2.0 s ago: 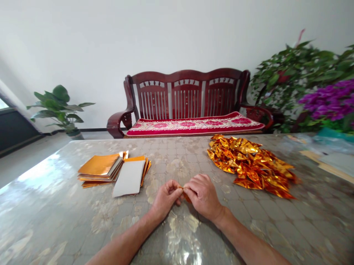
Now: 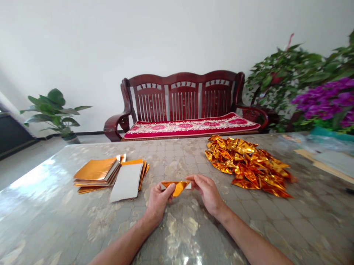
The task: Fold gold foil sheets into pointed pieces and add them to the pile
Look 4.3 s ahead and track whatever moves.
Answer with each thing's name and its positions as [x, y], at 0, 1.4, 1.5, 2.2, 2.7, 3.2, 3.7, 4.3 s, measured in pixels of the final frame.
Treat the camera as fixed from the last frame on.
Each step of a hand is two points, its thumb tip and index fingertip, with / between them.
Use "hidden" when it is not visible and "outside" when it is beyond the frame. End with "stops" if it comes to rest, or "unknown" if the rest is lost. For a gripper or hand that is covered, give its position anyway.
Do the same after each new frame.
left hand: [175, 183]/[175, 190] [166, 180]/[172, 177] [165, 180]/[171, 176] [174, 184]/[175, 177] [173, 185]/[172, 185] [174, 183]/[169, 186] [170, 183]/[166, 184] [171, 187]/[173, 191]
right hand: [193, 176]/[186, 179] [190, 177]/[189, 183] [190, 177]/[189, 183] [189, 178]/[188, 183] [189, 181]/[187, 183] [187, 184]/[189, 188] [187, 186]/[186, 185] [188, 185]/[185, 189]

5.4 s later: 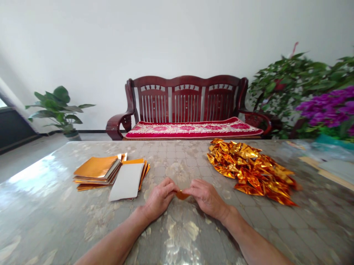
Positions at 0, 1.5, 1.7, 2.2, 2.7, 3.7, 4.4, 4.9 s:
left hand: [174, 191]/[180, 194] [175, 192]/[178, 193] [176, 193]/[180, 194] [176, 193]/[178, 196] [178, 196]/[181, 198] stops
right hand: [192, 191]/[181, 193] [191, 191]/[186, 194] [191, 192]/[187, 194] [191, 195]/[186, 195] [191, 194]/[187, 197] [189, 196]/[184, 198] stops

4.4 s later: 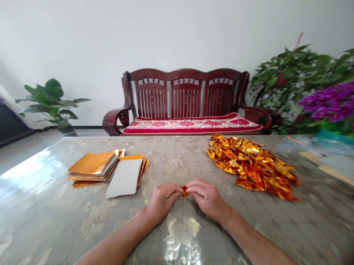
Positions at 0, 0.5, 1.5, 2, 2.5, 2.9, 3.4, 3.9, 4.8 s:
folded gold foil piece: [184, 191] [184, 191] [184, 190] [184, 194] [185, 198] [182, 189] [183, 185] [183, 189] [184, 190]
left hand: [180, 192]/[184, 194] [180, 192]/[183, 196] [181, 189]/[184, 196] [181, 191]/[183, 200] [178, 199]/[181, 206] [178, 189]/[180, 196] [175, 186]/[179, 185] [179, 188]/[182, 191] [178, 190]/[180, 192]
right hand: [190, 190]/[185, 193] [189, 192]/[184, 195] [188, 189]/[184, 190] [188, 191]/[184, 194] [190, 194]/[184, 200] [188, 188]/[182, 189] [192, 186]/[185, 183] [191, 187]/[186, 187] [191, 188]/[187, 189]

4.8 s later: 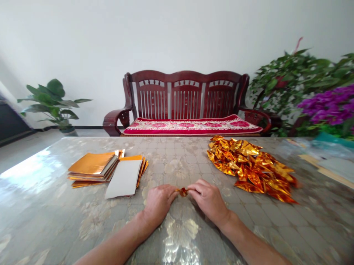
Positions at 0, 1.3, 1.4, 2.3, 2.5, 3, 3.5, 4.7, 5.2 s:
folded gold foil piece: [183, 191] [181, 184] [181, 185] [184, 191] [183, 191] [184, 192] [185, 191] [184, 193] [180, 198]
left hand: [177, 191]/[179, 193] [175, 187]/[180, 185] [175, 188]/[181, 185] [183, 185]/[179, 185] [183, 186]/[179, 186] [185, 188]/[179, 187] [185, 188]/[179, 188] [185, 188]/[179, 185] [181, 199]/[184, 192]

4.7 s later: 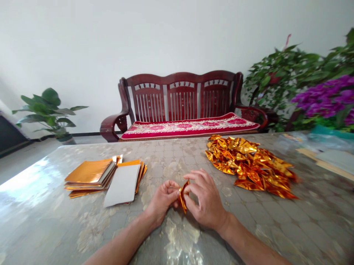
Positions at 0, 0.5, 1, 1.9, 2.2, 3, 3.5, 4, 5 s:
folded gold foil piece: [183, 196] [179, 201] [183, 189] [183, 190] [183, 192] [183, 196] [183, 205] [184, 206] [181, 188]
left hand: [183, 190]/[179, 188] [180, 203]/[183, 195] [169, 183]/[172, 176] [176, 195]/[180, 196] [176, 196]/[181, 196] [177, 201]/[181, 206] [178, 208]/[178, 216] [181, 207]/[180, 216] [172, 190]/[177, 192]
right hand: [191, 194]/[187, 194] [196, 194]/[187, 198] [194, 190]/[190, 193] [192, 191]/[186, 193] [191, 192]/[186, 194] [189, 196]/[183, 198] [189, 204]/[190, 213] [188, 205]/[188, 213] [189, 188]/[187, 192]

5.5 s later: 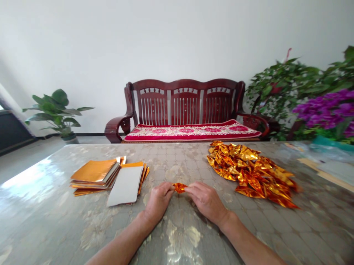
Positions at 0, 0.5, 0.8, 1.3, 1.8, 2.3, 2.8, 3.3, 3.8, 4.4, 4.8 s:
folded gold foil piece: [179, 188] [182, 186] [188, 178] [196, 175] [214, 165] [266, 156] [283, 176] [282, 178] hidden hidden hidden
left hand: [172, 190]/[176, 193] [172, 190]/[178, 185] [168, 187]/[171, 176] [169, 188]/[174, 181] [170, 189]/[175, 186] [173, 190]/[176, 190] [174, 191]/[176, 192] [175, 191]/[178, 194] [171, 186]/[174, 188] [129, 182]/[131, 175] [128, 180]/[130, 183]
right hand: [190, 192]/[184, 192] [194, 188]/[188, 190] [200, 182]/[194, 181] [206, 179]/[201, 177] [223, 170]/[219, 170] [274, 164]/[271, 162] [296, 180]/[292, 177] [294, 183]/[289, 178] [253, 172]/[244, 169] [211, 183]/[204, 185] [210, 184]/[204, 187]

